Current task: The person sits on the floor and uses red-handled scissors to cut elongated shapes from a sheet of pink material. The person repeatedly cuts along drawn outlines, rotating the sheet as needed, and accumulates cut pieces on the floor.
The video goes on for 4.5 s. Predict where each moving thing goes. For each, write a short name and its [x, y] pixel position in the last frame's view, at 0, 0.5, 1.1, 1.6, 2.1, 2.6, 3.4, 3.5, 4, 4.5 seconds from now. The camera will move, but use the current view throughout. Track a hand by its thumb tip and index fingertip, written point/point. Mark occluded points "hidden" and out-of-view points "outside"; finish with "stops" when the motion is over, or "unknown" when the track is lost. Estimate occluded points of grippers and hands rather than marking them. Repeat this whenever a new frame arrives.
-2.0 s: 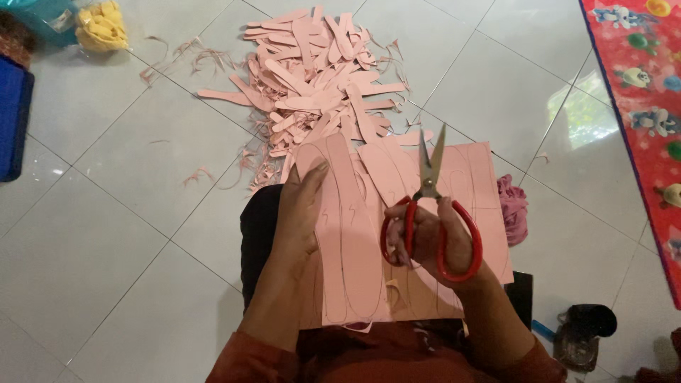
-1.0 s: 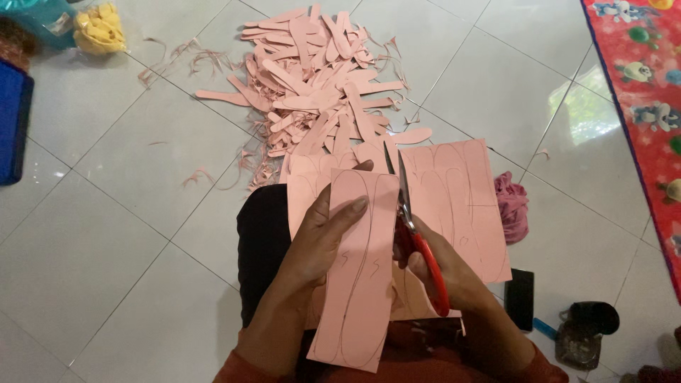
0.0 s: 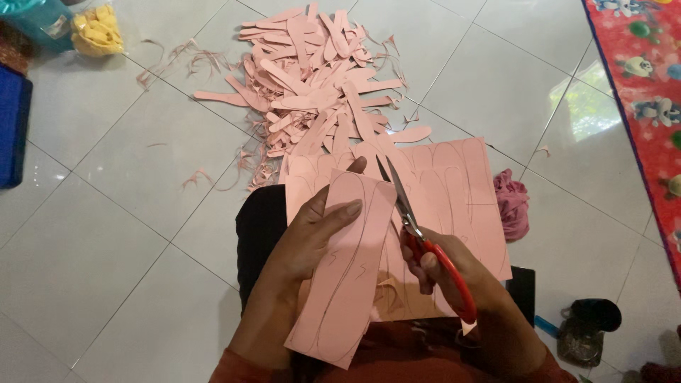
red-handled scissors: [412, 227] [409, 206] [404, 215] [410, 216] [407, 226] [403, 222] [405, 228] stops
pink strip with drawn outlines: [345, 268] [329, 235] [312, 230] [311, 222] [293, 194] [293, 168] [307, 136] [305, 130] [324, 105] [353, 103]
left hand: [358, 204]/[365, 167] [364, 205]/[384, 208] [364, 202]/[396, 219] [365, 203]/[383, 193] [350, 190]/[371, 186] [368, 190]/[372, 187] [365, 194]/[365, 187] [365, 195]/[362, 185] [365, 194]/[321, 139] [375, 202]/[338, 143]
right hand: [430, 249]/[406, 260] [419, 218]/[391, 238] [411, 242]/[375, 225] [427, 246]/[383, 238] [420, 250]/[395, 255] [406, 245]/[385, 247] [415, 255]/[397, 257] [406, 253]/[401, 259] [407, 254]/[403, 261] [412, 259]/[382, 256]

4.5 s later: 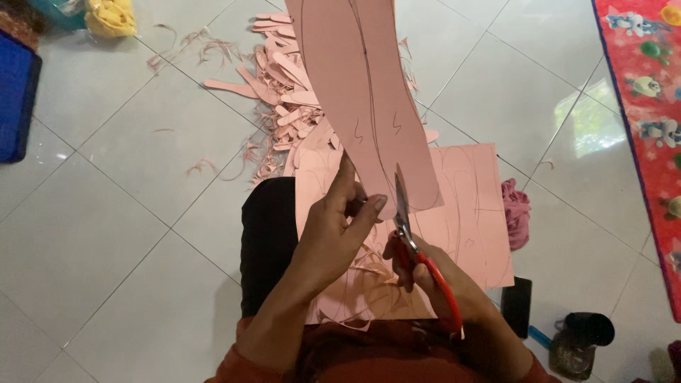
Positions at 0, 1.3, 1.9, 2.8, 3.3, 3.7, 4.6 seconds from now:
pink strip with drawn outlines: [367, 101] [367, 105] [378, 115] [383, 130] [373, 135] [378, 147] [383, 156]
left hand: [383, 201]/[349, 139] [375, 193]/[360, 147] [371, 191]/[353, 146] [379, 192]/[367, 150] [357, 174]/[345, 135] [365, 184]/[356, 148] [375, 192]/[370, 159]
right hand: [416, 260]/[384, 255] [405, 253]/[404, 266] [405, 256]/[396, 262] [404, 255]/[394, 258] [397, 260]/[400, 274] [403, 268]/[396, 272] [395, 257]/[392, 247]

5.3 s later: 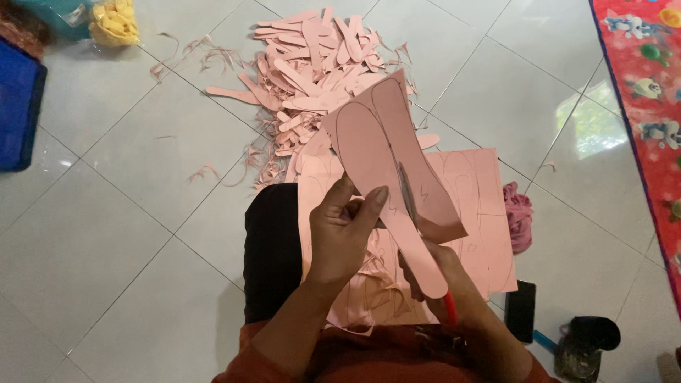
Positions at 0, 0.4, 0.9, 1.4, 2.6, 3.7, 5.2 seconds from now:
red-handled scissors: [418, 229] [413, 225] [413, 235] [412, 239] [416, 234] [427, 223] [413, 209]
pink strip with drawn outlines: [392, 170] [384, 174] [400, 197] [399, 200] [402, 216] [414, 212] [398, 171]
elongated pink cutout: hidden hidden hidden hidden hidden [392, 265] [355, 272]
left hand: [382, 193]/[375, 161] [367, 176]/[354, 143] [378, 202]/[369, 164] [381, 207]/[375, 170] [384, 199]/[385, 173] [398, 213]/[399, 188] [377, 226]/[378, 210]
right hand: [403, 257]/[399, 264] [403, 266]/[407, 277] [427, 262]/[411, 255] [420, 256]/[415, 272] [422, 250]/[415, 278] [436, 241]/[415, 259] [414, 218]/[406, 241]

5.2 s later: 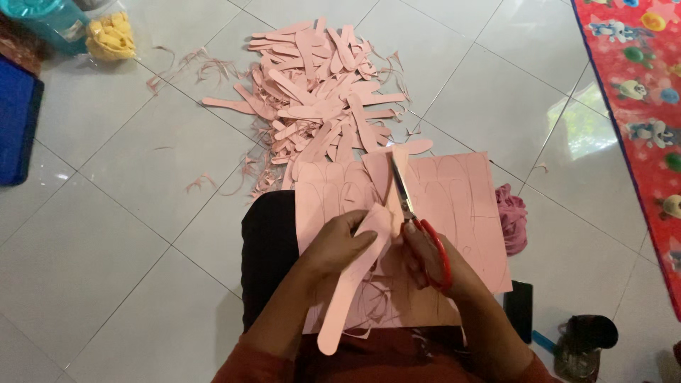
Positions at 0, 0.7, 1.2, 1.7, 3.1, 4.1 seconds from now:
red-handled scissors: [409, 213] [410, 237] [412, 238] [414, 239] [415, 230] [402, 235]
elongated pink cutout: [353, 277] [353, 283] [362, 284] [358, 284] [327, 244] [296, 196]
left hand: [373, 231]/[374, 214] [374, 225]/[374, 190] [380, 225]/[379, 188] [380, 227]/[376, 189] [382, 217]/[399, 217] [373, 200]/[376, 198]
right hand: [410, 222]/[402, 245] [413, 269]/[385, 232] [407, 263]/[390, 245] [411, 263]/[404, 262] [425, 253]/[385, 240] [408, 257]/[390, 266]

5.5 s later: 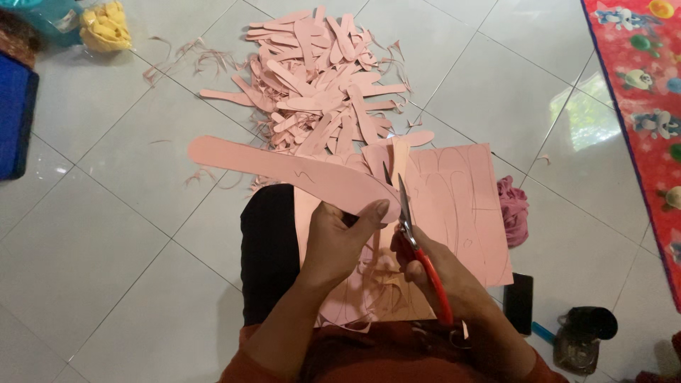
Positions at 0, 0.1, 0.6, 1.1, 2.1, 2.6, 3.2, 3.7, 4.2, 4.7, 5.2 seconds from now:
red-handled scissors: [409, 235] [408, 235] [405, 235] [405, 230] [404, 233] [407, 234] [406, 236] [408, 220] [429, 213] [432, 211] [425, 212]
pink strip with drawn outlines: [390, 191] [390, 191] [390, 191] [390, 191] [390, 191] [390, 191] [390, 191] [390, 191] [393, 205] [383, 217] [384, 216]
elongated pink cutout: [300, 173] [301, 170] [300, 163] [310, 146] [335, 148] [340, 152] [349, 159] [360, 174] [311, 93] stops
left hand: [385, 205]/[384, 209] [384, 203]/[383, 204] [376, 208]/[377, 207] [378, 194]/[366, 184] [382, 211]/[373, 188] [386, 216]/[376, 191] [388, 219]/[378, 193] [381, 224]/[375, 201] [401, 205]/[373, 159] [375, 201]/[371, 184] [378, 204]/[373, 189]
right hand: [413, 262]/[393, 243] [409, 255]/[398, 256] [403, 256]/[405, 266] [404, 251]/[396, 257] [402, 253]/[395, 261] [404, 248]/[395, 262] [404, 244]/[396, 265] [409, 234]/[400, 252] [422, 225]/[413, 238] [402, 241]/[406, 227] [392, 237]/[401, 233]

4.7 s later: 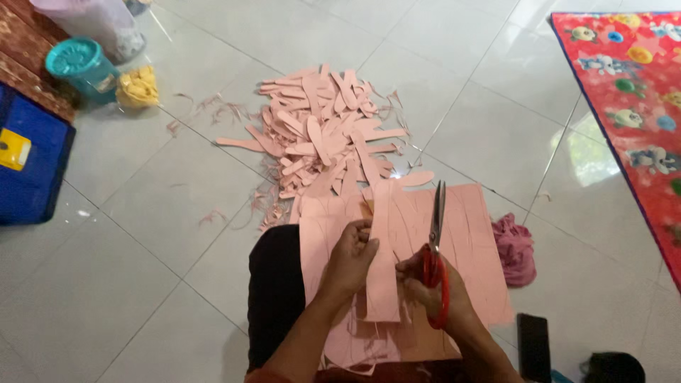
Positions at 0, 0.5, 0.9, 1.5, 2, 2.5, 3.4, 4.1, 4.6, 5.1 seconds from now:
red-handled scissors: [434, 248] [428, 249] [387, 277] [398, 252] [393, 261] [394, 264] [390, 261] [398, 258] [399, 251] [403, 264]
pink strip with drawn outlines: [383, 255] [385, 253] [360, 283] [380, 303] [385, 302] [376, 297] [386, 297] [397, 306] [404, 312] [402, 314]
left hand: [378, 239]/[374, 223] [381, 242]/[376, 228] [361, 227]/[351, 206] [376, 244]/[358, 214] [373, 252]/[370, 229] [359, 236]/[358, 229] [366, 238]/[358, 224] [377, 244]/[372, 224] [385, 247]/[377, 225] [386, 248]/[379, 229]
right hand: [407, 279]/[409, 265] [396, 274]/[405, 271] [372, 308]/[379, 301] [397, 282]/[383, 259] [387, 286]/[386, 269] [401, 295]/[393, 281] [387, 309]/[381, 284] [391, 299]/[387, 268] [388, 287]/[382, 257] [389, 298]/[385, 268]

